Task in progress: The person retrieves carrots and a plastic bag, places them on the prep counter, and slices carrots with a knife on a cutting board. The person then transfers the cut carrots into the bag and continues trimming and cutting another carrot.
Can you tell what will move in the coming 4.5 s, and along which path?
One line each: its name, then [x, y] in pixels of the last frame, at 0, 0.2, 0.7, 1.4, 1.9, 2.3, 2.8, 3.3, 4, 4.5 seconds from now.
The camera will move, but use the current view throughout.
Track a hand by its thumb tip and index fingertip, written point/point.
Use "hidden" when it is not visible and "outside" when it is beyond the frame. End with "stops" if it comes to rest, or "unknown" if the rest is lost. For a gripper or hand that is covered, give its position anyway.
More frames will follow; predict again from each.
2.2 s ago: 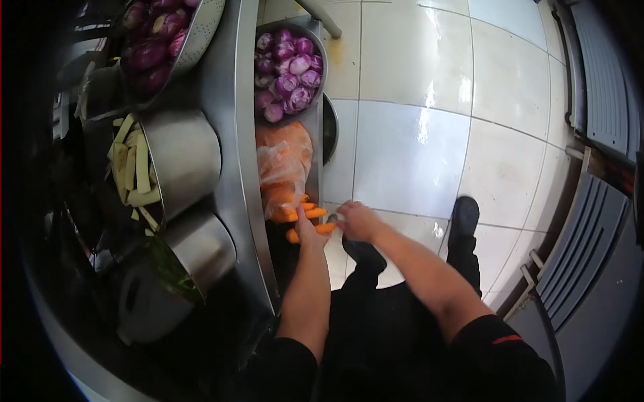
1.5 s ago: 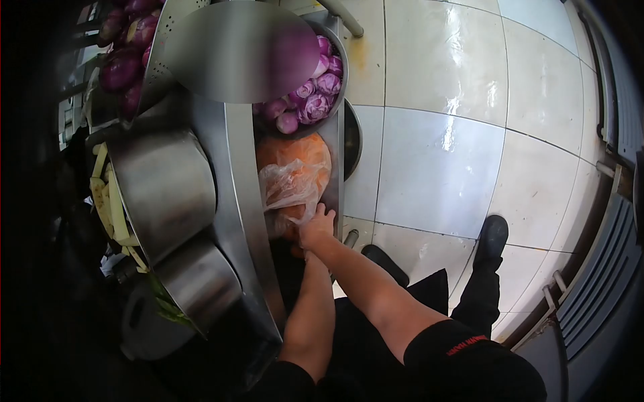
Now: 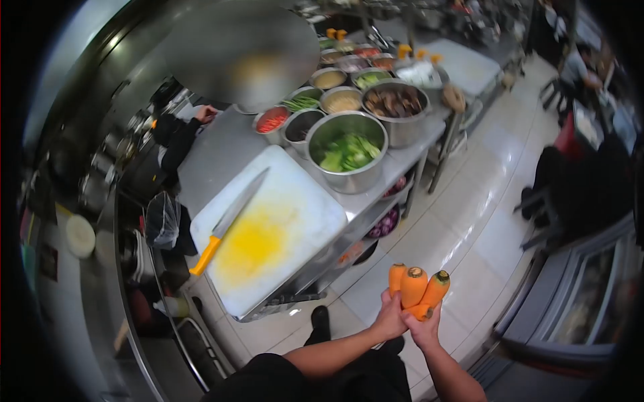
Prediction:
bunch of whole carrots: [421, 291] [366, 264] [286, 184] stops
single carrot: [396, 278] [325, 247] [257, 193] [258, 200] stops
clear plastic bag of shredded carrots: [351, 253] [351, 253] [351, 253] [351, 253] [351, 253] [344, 248] [348, 255] [365, 294] [209, 317] [156, 162]
left hand: [416, 314]/[406, 289] [371, 289]/[349, 257] [283, 225]/[267, 199] [333, 315]/[336, 304] [352, 245]/[338, 249] [335, 253]/[335, 255] [337, 275]/[334, 276] [342, 304]/[342, 305] [147, 257]/[151, 263] [131, 170]/[129, 175]
right hand: [403, 311]/[425, 290] [345, 300]/[374, 255] [286, 197]/[301, 183] [370, 281]/[375, 284] [394, 331]/[392, 335] [392, 348]/[390, 352] [358, 252]/[376, 239] [392, 281]/[391, 279] [492, 301]/[377, 149] [182, 72]/[182, 76]

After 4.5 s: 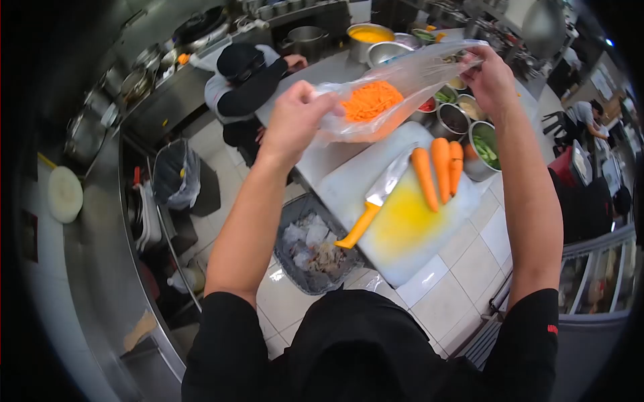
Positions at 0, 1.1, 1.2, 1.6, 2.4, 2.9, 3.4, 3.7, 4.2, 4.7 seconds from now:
single carrot: [425, 178] [425, 178] [425, 178] [425, 178] [425, 178] [421, 179] [408, 206] [399, 208] [400, 212] [409, 202]
clear plastic bag of shredded carrots: [377, 105] [360, 118] [360, 118] [353, 120] [359, 121] stops
yellow-handled chef's knife: [376, 198] [376, 198] [376, 198] [376, 198] [376, 198] [374, 186] [305, 227] [337, 221] [350, 225] [375, 206]
left hand: [335, 98]/[320, 103] [327, 130]/[320, 130] [326, 122]/[327, 118] [302, 109]/[324, 112] [328, 168]/[313, 143] [360, 214]/[357, 200] [294, 257]/[287, 260] [318, 251]/[312, 248] [320, 261]/[315, 255] [350, 233]/[346, 227]
right hand: [472, 48]/[461, 47] [384, 113]/[392, 84] [391, 113]/[399, 90] [410, 87]/[405, 87] [430, 122]/[433, 117] [420, 187]/[428, 167] [408, 218]/[405, 194] [388, 213]/[391, 195] [388, 212]/[391, 195] [399, 203]/[403, 188]

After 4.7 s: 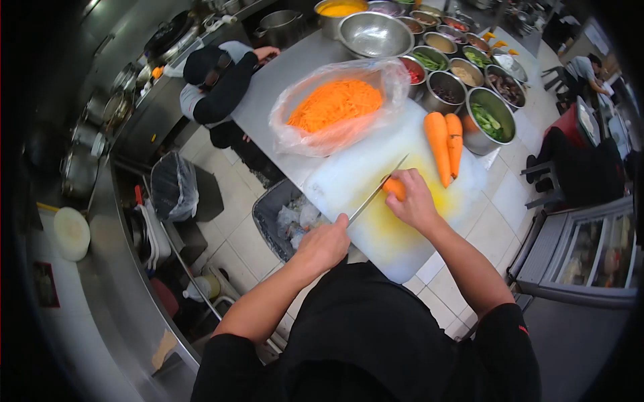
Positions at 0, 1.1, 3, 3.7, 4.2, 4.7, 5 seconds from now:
single carrot: [404, 193] [402, 208] stops
yellow-handled chef's knife: [362, 206] [372, 174] stops

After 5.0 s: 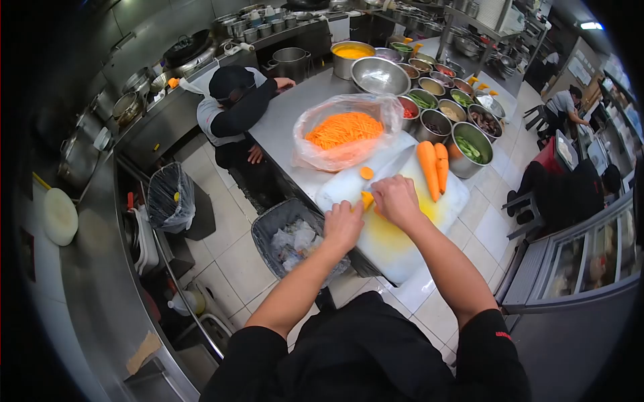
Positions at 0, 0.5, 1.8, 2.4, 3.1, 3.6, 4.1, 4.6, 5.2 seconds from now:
single carrot: [400, 217] [400, 217] [390, 220] [394, 220] [388, 218] [384, 217] stops
yellow-handled chef's knife: [375, 189] [380, 180] [344, 220] [292, 249] [340, 223] [352, 224] [358, 225] [370, 214] [368, 213]
round carrot end piece: [366, 173] [333, 184] hidden hidden hidden hidden hidden hidden hidden
left hand: [360, 224]/[358, 206] [357, 224]/[356, 214] [323, 246]/[319, 239] [286, 275]/[287, 278] [320, 248]/[314, 246] [329, 247]/[325, 244] [336, 248]/[333, 243] [346, 239]/[341, 235] [348, 240]/[342, 235]
right hand: [377, 196]/[378, 194] [336, 192]/[339, 194] [400, 236]/[401, 218] [410, 235]/[408, 214] [404, 223]/[399, 207] [398, 216]/[390, 210] stops

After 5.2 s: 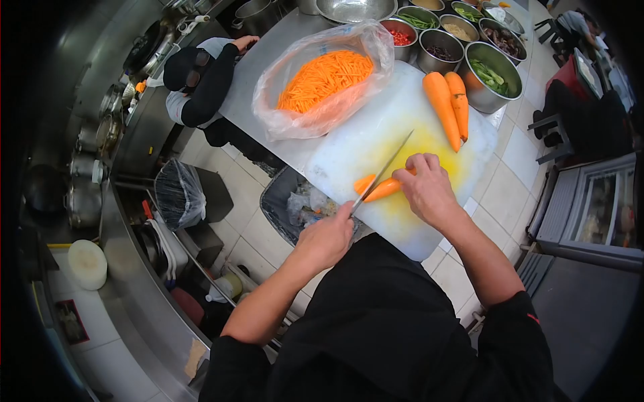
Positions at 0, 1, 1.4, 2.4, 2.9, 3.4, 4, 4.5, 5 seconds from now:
single carrot: [389, 187] [387, 187] [388, 187] [390, 187] [390, 186] [397, 181] stops
yellow-handled chef's knife: [370, 186] [371, 191] [379, 182] [382, 183] [382, 185] [377, 191] [378, 191] [385, 184] [377, 192]

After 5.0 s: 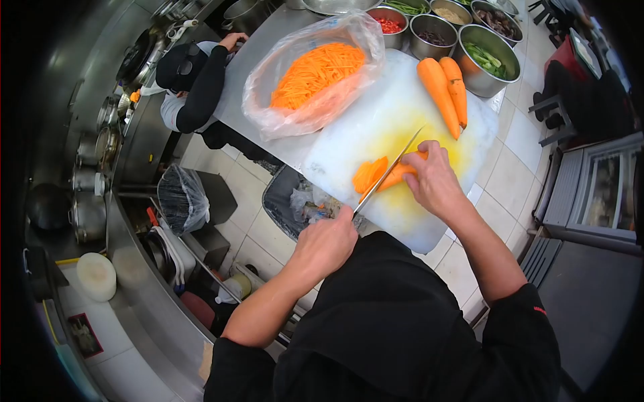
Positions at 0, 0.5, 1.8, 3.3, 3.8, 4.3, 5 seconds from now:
yellow-handled chef's knife: [375, 186] [379, 183] [384, 179] [388, 178] [387, 182] [386, 186] [391, 182]
left hand: [348, 227]/[340, 224] [351, 225]/[341, 222] [359, 222]/[351, 219] [365, 216]/[356, 212] [364, 219]/[357, 215] stops

